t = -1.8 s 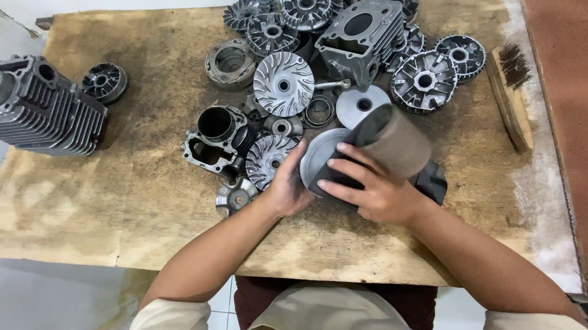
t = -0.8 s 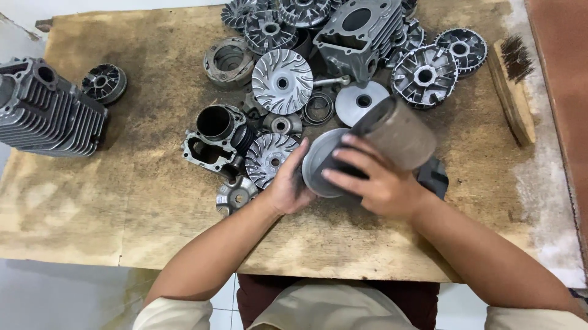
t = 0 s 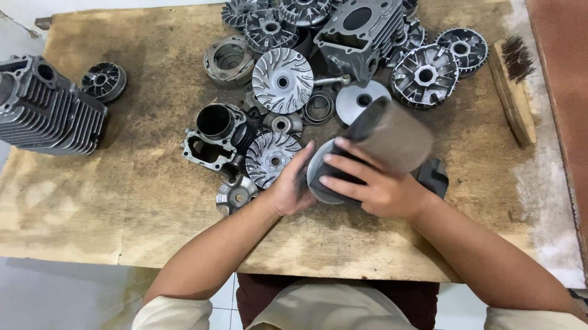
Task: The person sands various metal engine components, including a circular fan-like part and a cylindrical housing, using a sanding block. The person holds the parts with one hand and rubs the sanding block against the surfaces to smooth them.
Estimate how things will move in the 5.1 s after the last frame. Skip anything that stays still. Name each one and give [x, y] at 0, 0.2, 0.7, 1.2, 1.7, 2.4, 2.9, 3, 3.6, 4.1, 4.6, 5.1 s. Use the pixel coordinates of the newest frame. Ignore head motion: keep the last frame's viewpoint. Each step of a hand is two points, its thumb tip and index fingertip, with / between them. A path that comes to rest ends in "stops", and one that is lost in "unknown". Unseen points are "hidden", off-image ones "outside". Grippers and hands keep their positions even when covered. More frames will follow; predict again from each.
round finned metal pulley disc: [337, 171] [338, 173] [338, 172] [335, 166] [328, 161] [326, 155] [317, 148] [315, 146] [315, 147] [319, 149] [330, 156] [333, 166]
curled roll of sandpaper: [380, 148] [392, 136] [381, 149] [374, 154] [388, 139] [378, 154] [379, 155] [383, 146] [380, 147] [361, 166] [370, 158] [373, 163]
left hand: [305, 147]/[341, 148] [308, 149]/[343, 149] [308, 149]/[341, 148] [301, 143]/[338, 145] [292, 137]/[333, 140] [279, 130]/[323, 132] [267, 126]/[313, 129] [269, 125]/[313, 130] [266, 124]/[313, 129] [264, 128]/[314, 129] [289, 138]/[332, 139] [297, 144]/[341, 144]
right hand: [361, 199]/[324, 179] [362, 178]/[331, 167] [359, 182]/[326, 172] [359, 204]/[322, 184] [358, 186]/[334, 165] [353, 203]/[324, 184] [355, 194]/[325, 180] [355, 188]/[328, 174] [360, 205]/[328, 171] [346, 202]/[314, 193] [347, 201]/[318, 191] [347, 194]/[327, 190]

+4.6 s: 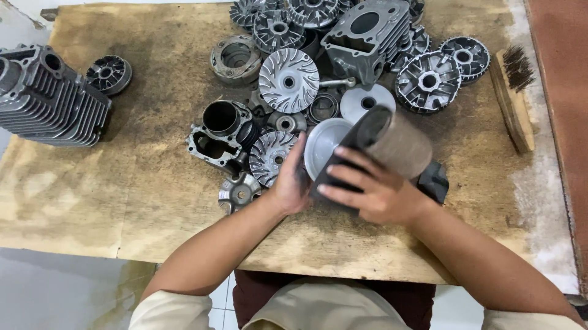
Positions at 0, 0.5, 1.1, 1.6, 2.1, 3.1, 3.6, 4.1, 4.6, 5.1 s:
round finned metal pulley disc: [336, 152] [339, 162] [335, 163] [331, 156] [348, 167] [341, 153] [337, 163] [341, 175] stops
curled roll of sandpaper: [377, 155] [379, 161] [382, 152] [386, 147] [440, 115] [385, 134] [418, 119] [396, 121] [390, 119] [384, 119]
left hand: [296, 133]/[339, 136] [304, 139]/[347, 141] [297, 135]/[342, 138] [300, 141]/[329, 141] [356, 183]/[365, 151] [360, 186]/[339, 121] [338, 176]/[338, 132] [343, 182]/[345, 150] [338, 166]/[342, 144] [335, 162]/[342, 147]
right hand: [353, 198]/[323, 187] [352, 190]/[332, 186] [361, 189]/[329, 180] [359, 208]/[322, 185] [393, 145]/[376, 129] [367, 165]/[355, 144] [393, 192]/[362, 152] [387, 166]/[355, 158] [369, 171]/[348, 164] [367, 174]/[352, 167]

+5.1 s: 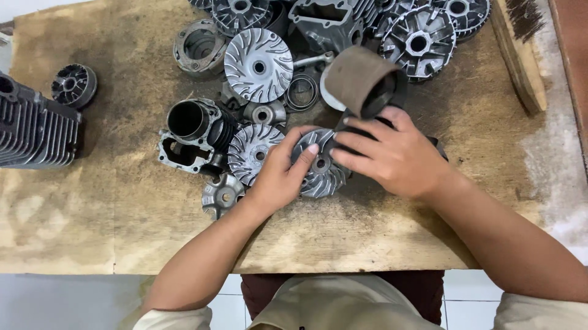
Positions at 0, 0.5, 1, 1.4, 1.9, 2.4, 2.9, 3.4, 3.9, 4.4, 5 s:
round finned metal pulley disc: [321, 163] [318, 164] [315, 163] [318, 164] [322, 165] [324, 157] [322, 151] [315, 154] [318, 152] stops
curled roll of sandpaper: [365, 95] [353, 108] [400, 82] [354, 105] [368, 96] [364, 95] [363, 99] [406, 81] [387, 86] [379, 89] [372, 89]
left hand: [316, 150]/[322, 132] [310, 147]/[318, 135] [310, 142]/[314, 136] [308, 141]/[323, 130] [313, 144]/[317, 120] [314, 156]/[319, 126] [310, 145]/[321, 125] [303, 138]/[315, 123] [306, 150]/[316, 126] [313, 149]/[323, 120] [314, 144]/[322, 117]
right hand: [350, 161]/[336, 152] [346, 165]/[332, 156] [364, 144]/[345, 135] [345, 168]/[329, 160] [349, 160]/[331, 152] [355, 156]/[339, 148] [357, 163]/[336, 153] [373, 136]/[352, 128] [367, 141]/[344, 135] [356, 156]/[336, 145] [353, 157]/[333, 151]

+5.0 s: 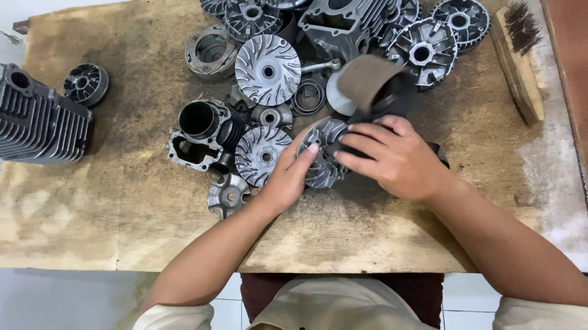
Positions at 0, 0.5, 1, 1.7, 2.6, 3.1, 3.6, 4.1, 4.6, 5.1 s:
curled roll of sandpaper: [375, 95] [385, 90] [384, 93] [399, 87] [378, 99] [379, 96] [371, 97] [414, 79] [372, 96] [371, 99]
left hand: [318, 147]/[326, 121] [312, 139]/[319, 111] [292, 133]/[313, 124] [276, 122]/[318, 120] [286, 129]/[325, 131] [289, 131]/[323, 133] [285, 127]/[324, 124] [279, 124]/[322, 119] [291, 126]/[329, 127] [292, 134]/[326, 134]
right hand: [356, 160]/[336, 154] [364, 153]/[339, 144] [364, 153]/[339, 141] [369, 138]/[347, 129] [356, 169]/[333, 155] [356, 175]/[337, 158] [368, 148]/[339, 140] [374, 132]/[351, 121] [364, 147]/[337, 143] [354, 170]/[333, 159]

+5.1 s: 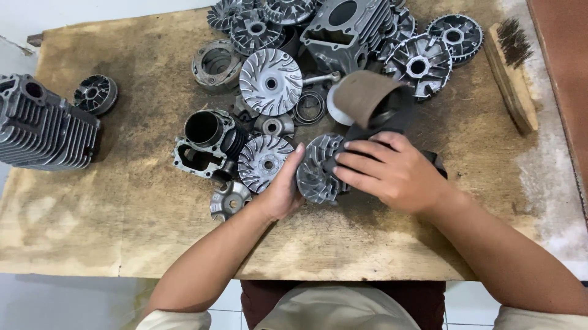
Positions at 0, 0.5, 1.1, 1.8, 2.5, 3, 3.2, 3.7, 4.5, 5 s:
round finned metal pulley disc: [324, 169] [324, 165] [321, 164] [326, 169] [327, 171] [328, 170] [328, 171] [335, 152] [329, 162] [329, 161]
curled roll of sandpaper: [371, 112] [383, 107] [413, 89] [384, 105] [393, 99] [381, 101] [364, 115] [388, 104] stops
left hand: [295, 145]/[328, 146] [292, 140]/[329, 141] [283, 137]/[331, 137] [297, 143]/[335, 142] [300, 142]/[338, 146] [297, 145]/[335, 150] [298, 143]/[336, 146] [298, 139]/[340, 149] [299, 144]/[334, 142] [296, 145]/[331, 141]
right hand: [356, 179]/[335, 169] [364, 174]/[342, 160] [382, 133]/[363, 128] [386, 147]/[349, 147] [377, 159]/[350, 150] [369, 171]/[346, 160] [359, 176]/[336, 166] [375, 160]/[350, 151] stops

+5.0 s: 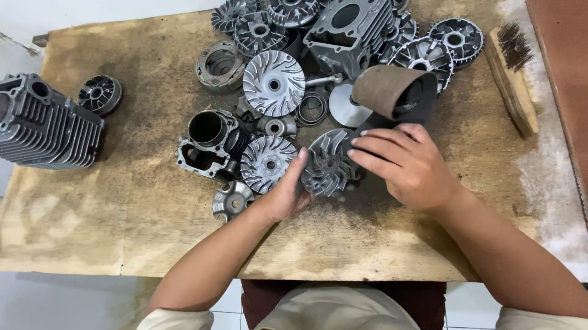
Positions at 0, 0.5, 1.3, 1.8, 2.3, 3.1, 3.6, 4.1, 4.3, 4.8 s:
round finned metal pulley disc: [331, 163] [329, 165] [328, 175] [327, 172] [320, 169] [307, 156] [313, 163] [316, 166] [317, 165] [318, 162]
curled roll of sandpaper: [392, 105] [392, 103] [378, 123] [374, 126] [386, 126] [394, 107] [382, 109] [390, 108] [387, 107] [377, 113]
left hand: [299, 147]/[333, 144] [299, 146]/[334, 146] [296, 149]/[334, 147] [295, 147]/[337, 146] [288, 142]/[329, 145] [279, 128]/[319, 126] [284, 138]/[325, 143] [290, 140]/[332, 145] [289, 140]/[331, 146] [291, 145]/[325, 149]
right hand: [377, 159]/[350, 152] [365, 168]/[343, 159] [352, 189]/[339, 180] [358, 182]/[340, 174] [359, 178]/[336, 175] [375, 143]/[346, 143] [366, 156]/[332, 157] [354, 165]/[332, 163] stops

